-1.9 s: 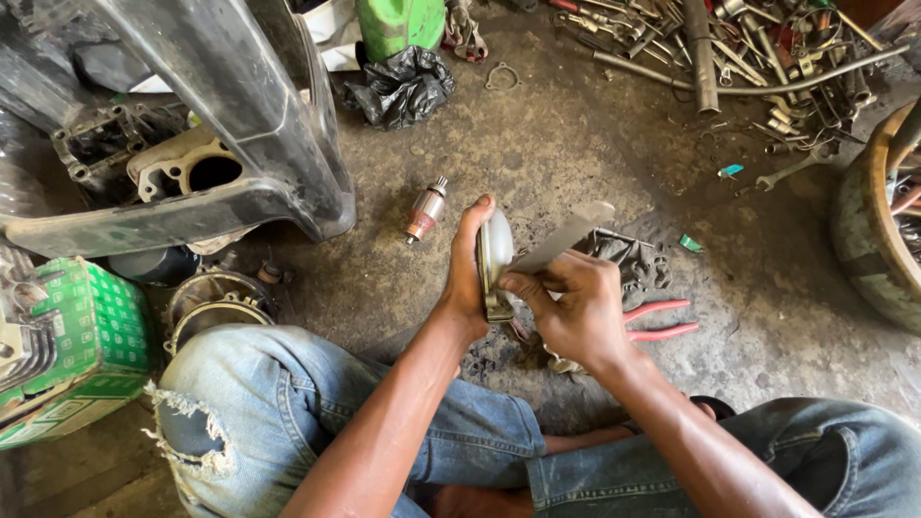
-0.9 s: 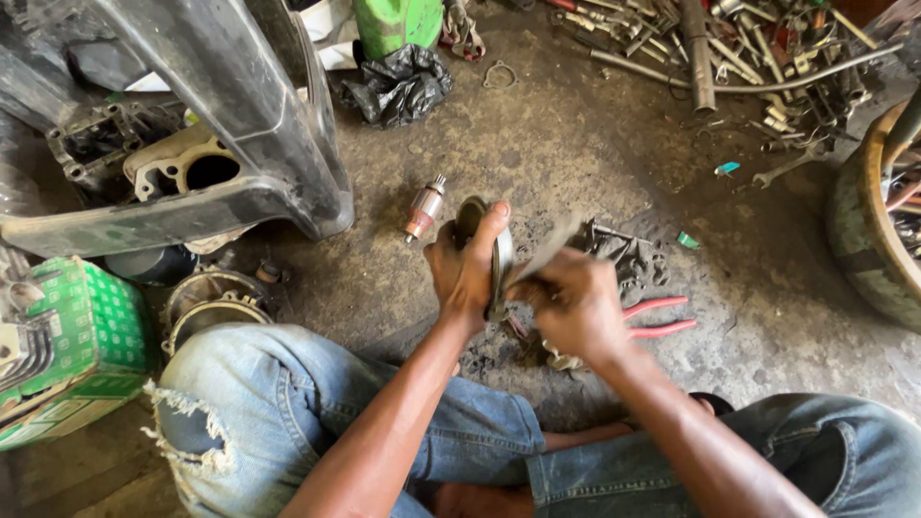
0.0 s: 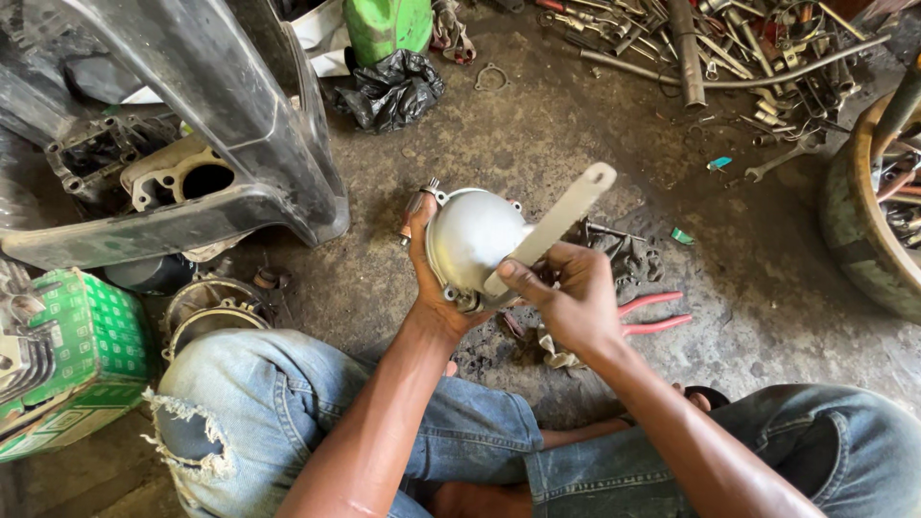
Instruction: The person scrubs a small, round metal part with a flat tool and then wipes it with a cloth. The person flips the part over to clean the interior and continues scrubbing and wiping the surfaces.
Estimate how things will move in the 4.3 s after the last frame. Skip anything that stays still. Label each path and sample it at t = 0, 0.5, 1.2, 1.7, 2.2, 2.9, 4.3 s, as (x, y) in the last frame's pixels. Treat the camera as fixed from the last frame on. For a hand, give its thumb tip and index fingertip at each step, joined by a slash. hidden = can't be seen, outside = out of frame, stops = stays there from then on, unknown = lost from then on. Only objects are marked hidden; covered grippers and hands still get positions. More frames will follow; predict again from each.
round metal cover: (476, 246) (451, 252) (447, 252) (449, 250) (448, 245) (451, 248) (454, 250)
flat metal scraper blade: (551, 229) (554, 231) (564, 272) (554, 299) (600, 269) (555, 298) (516, 335)
dirty beige cloth: (558, 351) (558, 351) (558, 351) (558, 351) (558, 351) (558, 351) (471, 257)
left hand: (414, 198)/(503, 200) (386, 218)/(456, 214) (387, 236)/(436, 223) (383, 235)/(425, 208) (379, 225)/(439, 210) (391, 225)/(440, 221) (416, 220)/(461, 228)
right hand: (502, 267)/(504, 263) (516, 275)/(514, 265) (505, 259)/(522, 278) (496, 277)/(511, 301) (526, 252)/(538, 274) (504, 254)/(524, 287) (492, 285)/(490, 253)

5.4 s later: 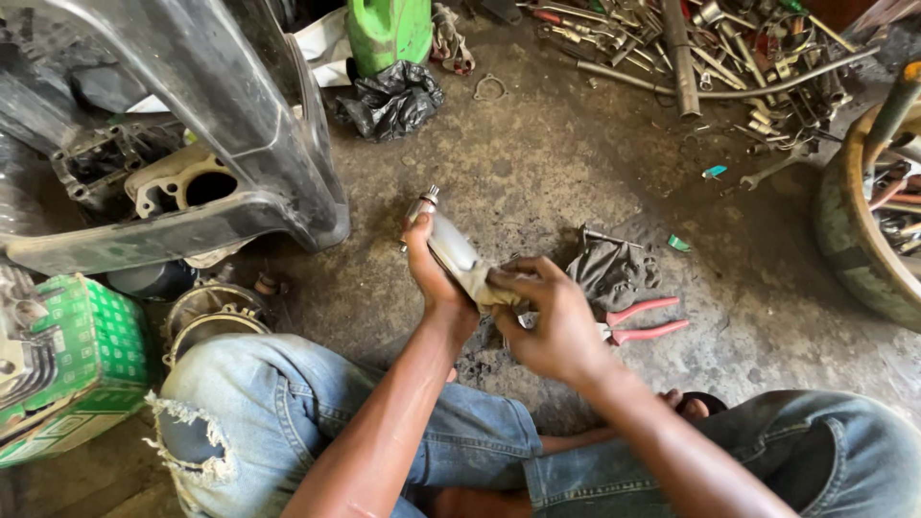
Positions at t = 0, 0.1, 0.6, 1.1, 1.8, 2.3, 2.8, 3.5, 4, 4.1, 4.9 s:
dirty beige cloth: (494, 289) (491, 290) (488, 290) (489, 289) (535, 258) (496, 298) (511, 297) (498, 280) (468, 293) (466, 306) (476, 304)
left hand: (422, 220)/(448, 219) (414, 225)/(436, 227) (434, 221)/(429, 204) (438, 219)/(423, 206) (425, 219)/(405, 195) (460, 232)/(405, 192) (503, 249)/(426, 195) (445, 213)/(435, 200) (423, 211)/(435, 227) (423, 210)/(441, 231) (459, 211)/(482, 235)
right hand: (501, 312)/(497, 281) (497, 310)/(495, 279) (502, 311)/(504, 281) (502, 299)/(498, 280) (555, 252)/(546, 245) (503, 297)/(502, 294) (518, 271)/(510, 283) (509, 291)/(505, 272) (474, 328)/(469, 320) (486, 346)/(468, 342) (491, 321)/(470, 310)

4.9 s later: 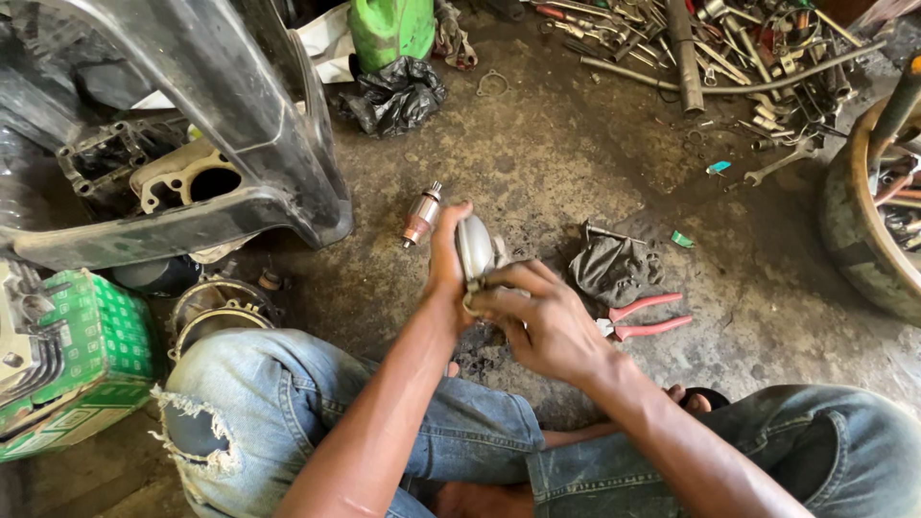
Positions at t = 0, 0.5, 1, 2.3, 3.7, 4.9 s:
round metal cover: (476, 255) (476, 263) (488, 271) (486, 258) (512, 225) (530, 272)
dirty beige cloth: (486, 292) (487, 301) (491, 308) (522, 279) (542, 284) (530, 262)
left hand: (466, 208)/(489, 232) (461, 213)/(487, 237) (486, 225)/(511, 249) (474, 198)/(488, 224) (449, 200)/(479, 198) (496, 229)/(514, 263)
right hand: (497, 317)/(477, 305) (485, 320)/(476, 307) (490, 331)/(479, 323) (538, 286)/(510, 248) (566, 230)/(552, 228) (532, 263)/(530, 248)

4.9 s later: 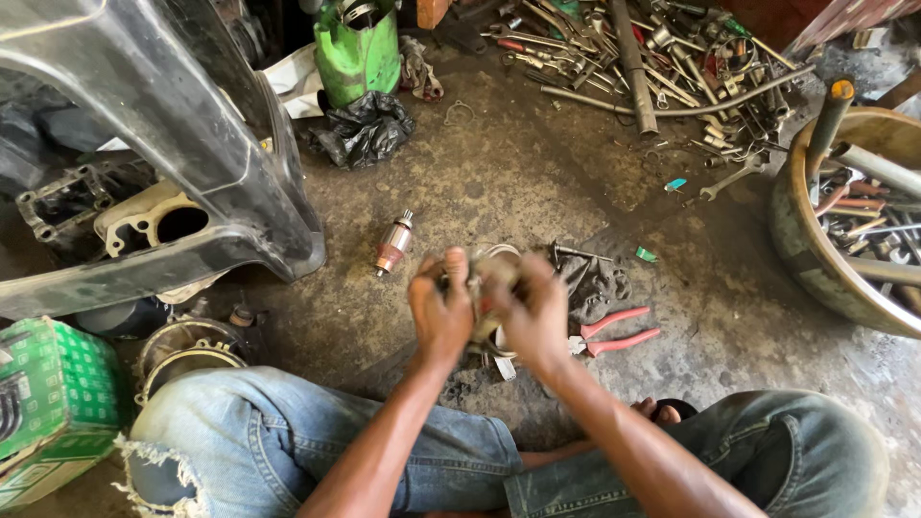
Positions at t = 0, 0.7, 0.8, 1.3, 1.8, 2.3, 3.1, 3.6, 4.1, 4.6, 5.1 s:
round metal cover: (494, 295) (478, 289) (461, 274) (439, 267) (454, 288) (443, 358) (447, 360) (466, 349) (465, 348) (479, 353) (445, 306)
flat metal scraper blade: (504, 366) (504, 366) (504, 366) (504, 366) (504, 366) (496, 330) (484, 277) (447, 270) (448, 255) (458, 269) (426, 256)
dirty beige cloth: (494, 285) (538, 303) (562, 274) (548, 379) (492, 356) (546, 297) (524, 261) (488, 304) (493, 274) (503, 292) (558, 268)
left hand: (457, 255)/(479, 287) (388, 239)/(413, 241) (380, 241)/(430, 237) (335, 241)/(425, 231) (385, 234)/(436, 241) (441, 255)/(438, 288) (458, 243)/(462, 247) (426, 219)/(445, 247) (411, 224)/(433, 227) (423, 229)/(439, 257) (375, 245)/(386, 248)
right hand: (496, 286)/(493, 271) (573, 303)/(533, 286) (581, 272)/(558, 248) (550, 354)/(520, 347) (478, 306)/(489, 294) (535, 283)/(532, 271) (523, 252)/(521, 228) (490, 326)/(477, 285) (504, 264)/(490, 250) (493, 308)/(488, 285) (548, 255)/(539, 233)

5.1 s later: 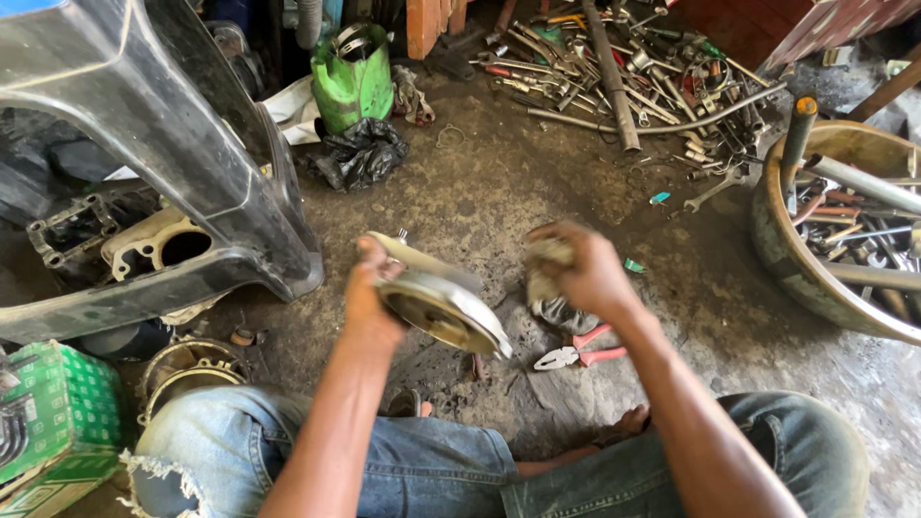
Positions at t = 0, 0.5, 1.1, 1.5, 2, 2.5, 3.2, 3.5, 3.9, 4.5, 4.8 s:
round metal cover: (443, 312) (479, 363) (440, 330) (469, 345) (505, 308) (506, 304) (498, 304) (506, 306) (510, 323) (505, 313) (504, 311)
flat metal scraper blade: (424, 262) (458, 271) (429, 260) (470, 251) (542, 222) (544, 213) (571, 222) (554, 226) (521, 230) (555, 231) (551, 223)
dirty beige cloth: (545, 269) (467, 280) (581, 334) (584, 390) stops
left hand: (377, 255)/(387, 258) (435, 249)/(449, 264) (366, 232)/(387, 250) (406, 240)/(429, 265) (424, 253)/(461, 277) (425, 265)/(507, 277) (420, 260)/(484, 241) (437, 258)/(508, 270) (451, 266)/(509, 283) (450, 263)/(508, 268) (445, 261)/(510, 279)
right hand: (539, 261)/(531, 241) (469, 308)/(459, 268) (570, 355)/(550, 293) (500, 285)/(493, 280) (521, 246)/(537, 245) (543, 236)/(542, 249) (558, 220)/(560, 221) (520, 239)/(540, 226) (492, 267)/(494, 256) (511, 251)/(507, 249) (508, 252)/(509, 253)

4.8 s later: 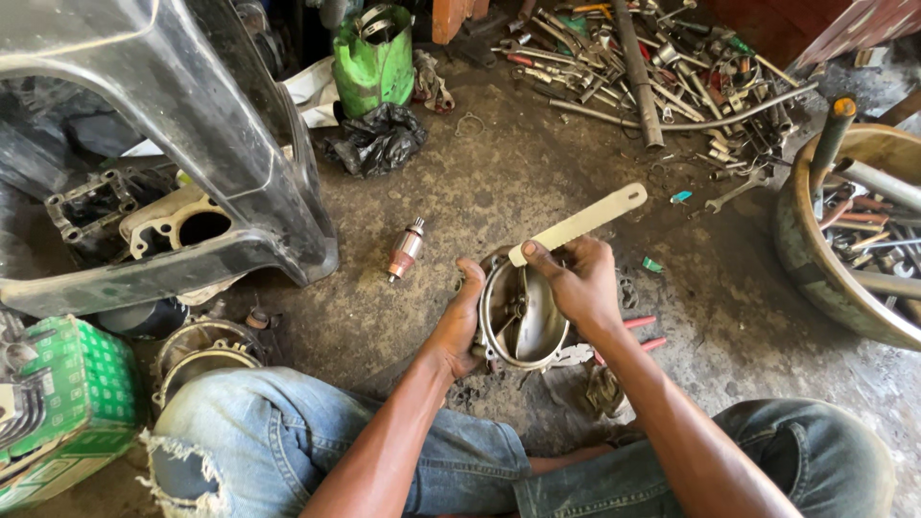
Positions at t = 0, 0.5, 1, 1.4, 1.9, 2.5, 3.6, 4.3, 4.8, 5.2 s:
flat metal scraper blade: (578, 224) (562, 233) (553, 248) (578, 237) (577, 240) (565, 252) (559, 236) stops
left hand: (464, 258)/(528, 279) (469, 267)/(510, 256) (468, 264)/(513, 250) (464, 262)/(515, 247) (463, 263)/(523, 272) (475, 263)/(523, 281) (489, 267)/(516, 262) (485, 258)/(519, 261) (495, 260)/(523, 260) (494, 263)/(520, 274)
right hand: (529, 251)/(530, 253) (519, 265)/(516, 266) (506, 278)/(505, 278) (526, 258)/(519, 269) (522, 262)/(518, 273) (508, 270)/(506, 272) (526, 284)/(514, 281) (515, 269)/(512, 278) (514, 279)/(508, 276) (516, 273)/(507, 255)

